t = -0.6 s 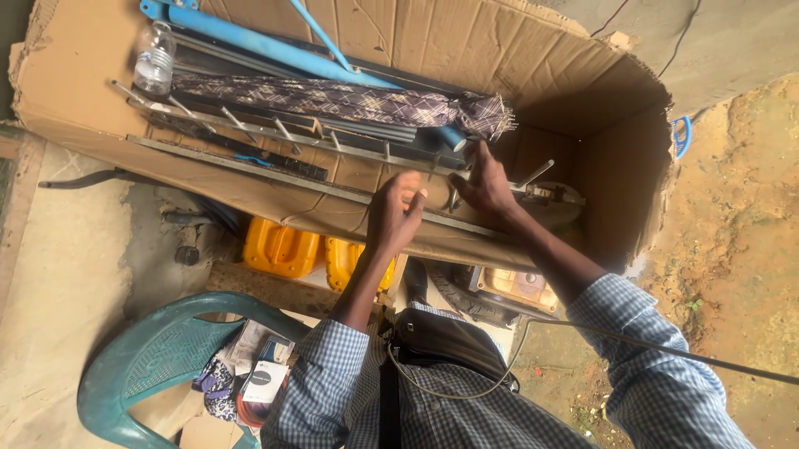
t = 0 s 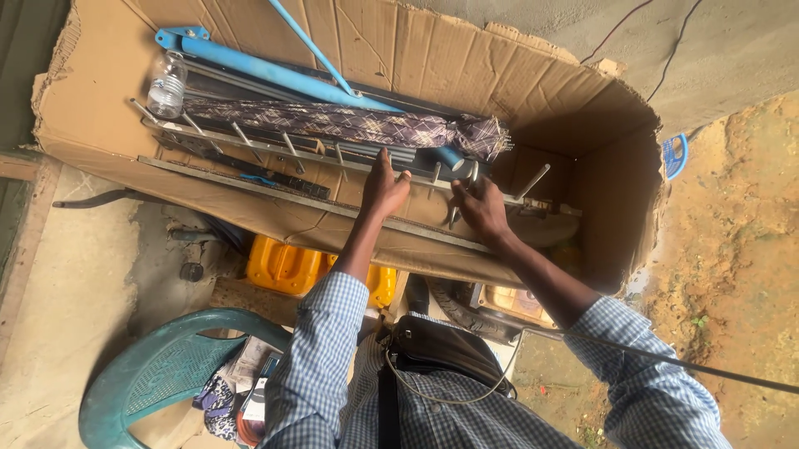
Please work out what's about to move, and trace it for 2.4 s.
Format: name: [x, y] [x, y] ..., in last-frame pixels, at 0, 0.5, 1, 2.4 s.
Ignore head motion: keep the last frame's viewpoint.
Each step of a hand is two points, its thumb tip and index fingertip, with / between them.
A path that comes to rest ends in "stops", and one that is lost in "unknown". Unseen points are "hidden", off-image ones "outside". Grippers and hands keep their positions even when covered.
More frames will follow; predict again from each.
metal TV antenna with prongs: [341, 163] [341, 161] [335, 147] [280, 216]
left hand: [407, 171]/[381, 144] [389, 159]/[390, 159] [385, 148]/[386, 136] [365, 176]/[365, 161]
right hand: [455, 181]/[461, 192] [465, 168]/[460, 183] [488, 145]/[481, 162] [522, 113]/[513, 152]

